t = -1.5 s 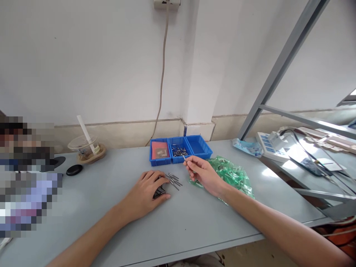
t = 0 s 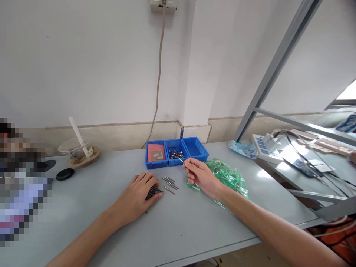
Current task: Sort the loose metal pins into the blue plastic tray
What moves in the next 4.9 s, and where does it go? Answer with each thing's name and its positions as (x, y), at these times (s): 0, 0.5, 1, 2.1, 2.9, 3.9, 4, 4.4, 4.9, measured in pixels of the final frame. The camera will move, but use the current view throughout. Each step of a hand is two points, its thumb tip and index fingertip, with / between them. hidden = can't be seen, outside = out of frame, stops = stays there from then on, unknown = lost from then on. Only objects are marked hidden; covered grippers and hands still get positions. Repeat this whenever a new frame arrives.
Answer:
metal pin: (181, 161) (179, 164) (182, 159) (182, 154) hidden hidden hidden hidden hidden
right hand: (185, 161)/(187, 168) (183, 162)/(187, 172) (183, 161)/(187, 167) (187, 155)/(184, 157) (173, 183)/(173, 182) (176, 175)/(176, 178) (178, 172)/(176, 175) (176, 175)/(177, 179) (176, 176)/(177, 180)

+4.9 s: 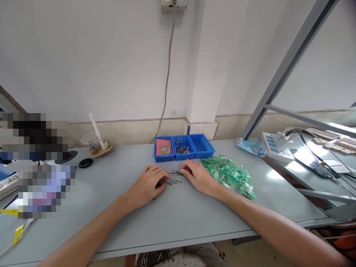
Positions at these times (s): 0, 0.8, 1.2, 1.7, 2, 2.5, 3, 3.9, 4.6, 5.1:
metal pin: hidden hidden hidden hidden hidden hidden hidden (179, 170) (185, 160) (184, 160)
pile of metal pins: (160, 182) (156, 183) (155, 181) (148, 182) (155, 181) (159, 181) (159, 178) (159, 178) (160, 179) (156, 180)
left hand: (163, 182)/(167, 183) (165, 181)/(165, 183) (167, 180)/(169, 182) (170, 183)/(174, 186) (169, 180)/(171, 182) (171, 187)/(170, 184) (169, 179)/(169, 175) (171, 175)/(170, 175) (169, 178)/(169, 176) (167, 179)/(163, 173)
right hand: (182, 169)/(183, 172) (181, 169)/(182, 172) (182, 168)/(184, 172) (183, 168)/(184, 171) (184, 168)/(185, 171) (184, 169)/(185, 172) (183, 168)/(184, 171) (181, 170)/(182, 173) (188, 161)/(183, 162) (187, 164)/(188, 164)

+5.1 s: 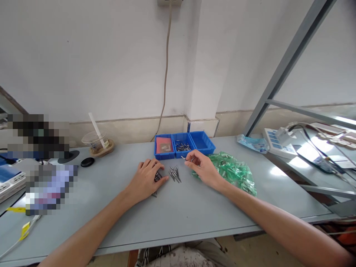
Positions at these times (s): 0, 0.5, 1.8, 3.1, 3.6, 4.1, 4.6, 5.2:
metal pin: (184, 158) (186, 155) (188, 153) (188, 152) (191, 149) hidden hidden hidden
left hand: (167, 176)/(164, 171) (167, 178)/(162, 173) (164, 180)/(164, 177) (163, 178)/(161, 175) (163, 177)/(161, 175) (163, 177)/(161, 175) (163, 178)/(164, 178) (163, 176)/(164, 177)
right hand: (187, 161)/(188, 161) (189, 156)/(187, 160) (190, 154)/(188, 158) (189, 155)/(189, 160) (193, 149)/(196, 159) (185, 157)/(184, 157) (182, 172)/(180, 171) (182, 172)/(183, 172)

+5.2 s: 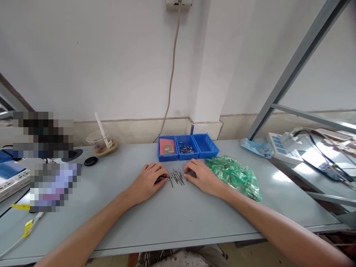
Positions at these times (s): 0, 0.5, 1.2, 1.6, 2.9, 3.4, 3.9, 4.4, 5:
pile of metal pins: (159, 179) (156, 180) (154, 183) (156, 183) (155, 185) (155, 184) (152, 183) (155, 185) (150, 182)
left hand: (166, 178)/(167, 179) (164, 181)/(162, 182) (161, 184)/(162, 185) (165, 186)/(163, 186) (164, 185)/(166, 188) (162, 184)/(162, 186) (158, 181)/(162, 185) (165, 185)/(166, 187) (165, 190)/(165, 193)
right hand: (186, 174)/(187, 174) (187, 175)/(186, 175) (187, 175)/(186, 173) (187, 175)/(186, 174) (192, 167)/(187, 167) stops

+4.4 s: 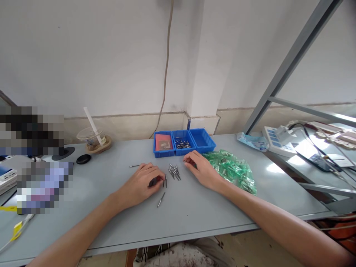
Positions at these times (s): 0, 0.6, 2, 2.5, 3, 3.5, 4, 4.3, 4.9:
metal pin: hidden hidden (187, 151) (184, 150) (180, 154) (179, 153) (187, 148) hidden hidden
pile of metal pins: (151, 181) (146, 178) (144, 175) (143, 174) (150, 178) (153, 178) (151, 178) (149, 178) (144, 181)
left hand: (161, 180)/(162, 182) (161, 186)/(161, 189) (166, 178)/(180, 176) (169, 179)/(177, 173) (166, 180)/(171, 169) (168, 183)/(167, 169) (167, 181)/(164, 168) (165, 181)/(162, 168) (156, 170)/(152, 169)
right hand: (188, 163)/(185, 163) (187, 161)/(185, 162) (188, 153)/(185, 150) (185, 150)/(186, 155) (181, 157)/(184, 157) (182, 154)/(181, 158) (186, 148)/(188, 155) (178, 160)/(179, 159) (180, 168)/(179, 170)

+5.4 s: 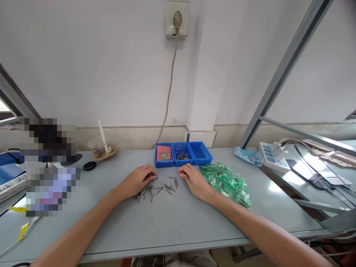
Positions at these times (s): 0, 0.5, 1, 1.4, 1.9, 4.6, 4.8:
metal pin: (178, 174) (188, 159) (189, 159) (189, 159) (191, 158) (188, 130) (188, 131)
left hand: (156, 176)/(155, 178) (157, 173)/(151, 177) (151, 167)/(149, 171) (147, 162)/(146, 165) (143, 154)/(141, 158) (146, 143)/(145, 138) unknown
right hand: (182, 173)/(179, 175) (190, 159)/(187, 160) (190, 158)/(188, 162) (190, 159)/(189, 163) (193, 156)/(191, 162) (192, 133)/(190, 133) (194, 134)/(192, 134)

